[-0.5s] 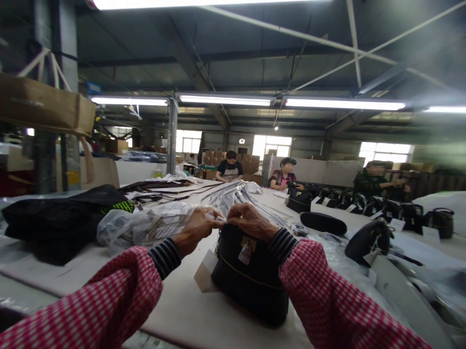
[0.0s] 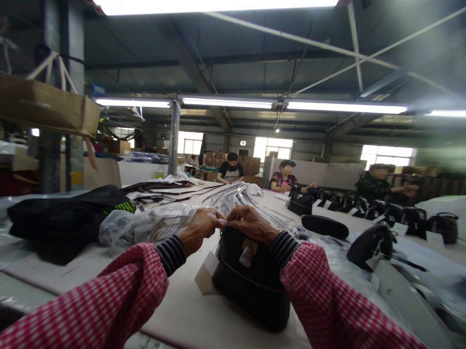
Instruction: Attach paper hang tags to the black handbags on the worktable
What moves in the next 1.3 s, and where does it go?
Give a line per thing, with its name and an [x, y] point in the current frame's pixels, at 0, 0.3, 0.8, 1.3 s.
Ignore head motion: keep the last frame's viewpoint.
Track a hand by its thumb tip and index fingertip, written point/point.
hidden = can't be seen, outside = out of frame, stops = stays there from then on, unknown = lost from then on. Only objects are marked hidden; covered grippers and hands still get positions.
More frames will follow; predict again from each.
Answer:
left hand: [225, 227]/[223, 221] [226, 226]/[224, 221] [231, 218]/[224, 220] [229, 223]/[227, 220]

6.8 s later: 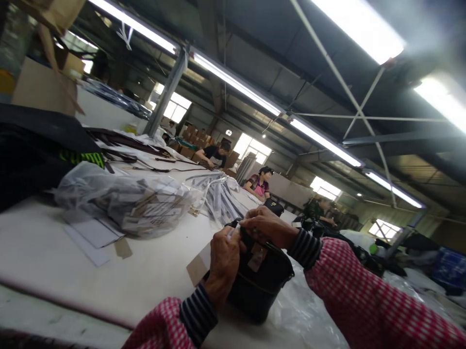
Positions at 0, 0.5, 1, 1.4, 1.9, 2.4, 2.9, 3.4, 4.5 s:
black handbag: [258, 276] [258, 275] [251, 275] [245, 273] [240, 272] [240, 270] [242, 263] [239, 270] [246, 258]
right hand: [238, 224]/[245, 228] [239, 226]/[246, 227] [241, 228]/[245, 227] [241, 230]/[237, 222] [237, 226]/[235, 223] [233, 224]/[231, 210] [236, 227]/[231, 218] [240, 224]/[235, 228] [243, 315]/[241, 311]

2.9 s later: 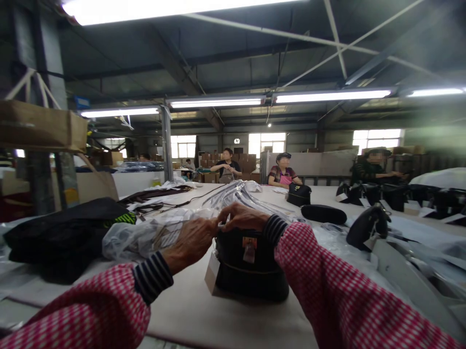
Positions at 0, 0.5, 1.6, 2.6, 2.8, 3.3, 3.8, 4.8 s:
black handbag: [251, 262] [250, 269] [254, 256] [254, 256] [254, 256] [252, 263] [253, 271] [257, 269]
small white tissue paper piece: hidden hidden [214, 309] [213, 296] [218, 290] [219, 280] [211, 285] [208, 282]
left hand: [215, 230]/[217, 237] [220, 227]/[220, 233] [203, 272]/[229, 277] [215, 291]/[215, 300] [217, 289]/[218, 294] [217, 283]/[220, 288] [211, 283]/[211, 292] [211, 284]/[208, 289]
right hand: [223, 231]/[217, 224] [226, 226]/[222, 232] [221, 308]/[225, 305] [217, 284]/[215, 287] [230, 247]/[226, 243] [233, 233]/[240, 232] [241, 238]/[249, 243] [215, 269]/[213, 270]

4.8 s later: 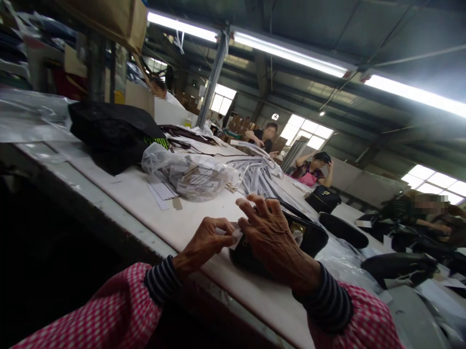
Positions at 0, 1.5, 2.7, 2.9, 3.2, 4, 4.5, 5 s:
black handbag: [280, 247] [269, 256] [266, 256] [264, 256] [265, 256] [271, 256] stops
small white tissue paper piece: [235, 235] [226, 233] [222, 230] [222, 232] [221, 232] [222, 228] [224, 229] [226, 228]
left hand: [237, 238]/[232, 240] [229, 235]/[223, 232] [227, 239]/[227, 235] [227, 241]/[227, 235] [227, 241]/[229, 239] [229, 237]/[228, 229] [237, 235]/[234, 231] [240, 228]/[235, 229]
right hand: [246, 228]/[242, 227] [235, 230]/[236, 235] [233, 231]/[235, 233] [231, 234]/[236, 237] [232, 233]/[234, 236] [232, 233]/[231, 236] [239, 227]/[228, 228] [236, 225]/[231, 226]

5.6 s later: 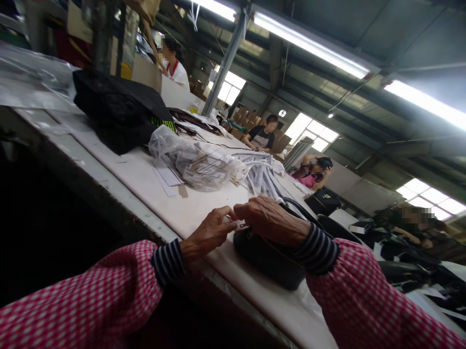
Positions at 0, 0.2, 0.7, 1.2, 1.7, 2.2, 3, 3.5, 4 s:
black handbag: [273, 252] [273, 251] [273, 251] [285, 245] [291, 244] stops
right hand: [242, 219]/[241, 220] [244, 218]/[243, 221] [244, 221]/[245, 222] [263, 234]/[255, 230] [251, 231]/[247, 225] [249, 227]/[248, 231] [251, 222]/[252, 228] [252, 221]/[252, 227] [251, 226]/[249, 229]

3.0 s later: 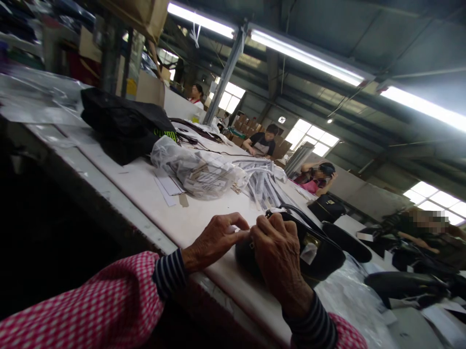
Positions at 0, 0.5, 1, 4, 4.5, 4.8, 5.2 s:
right hand: [252, 232]/[253, 239] [253, 231]/[254, 237] [252, 236]/[251, 239] outside outside outside [327, 337]/outside

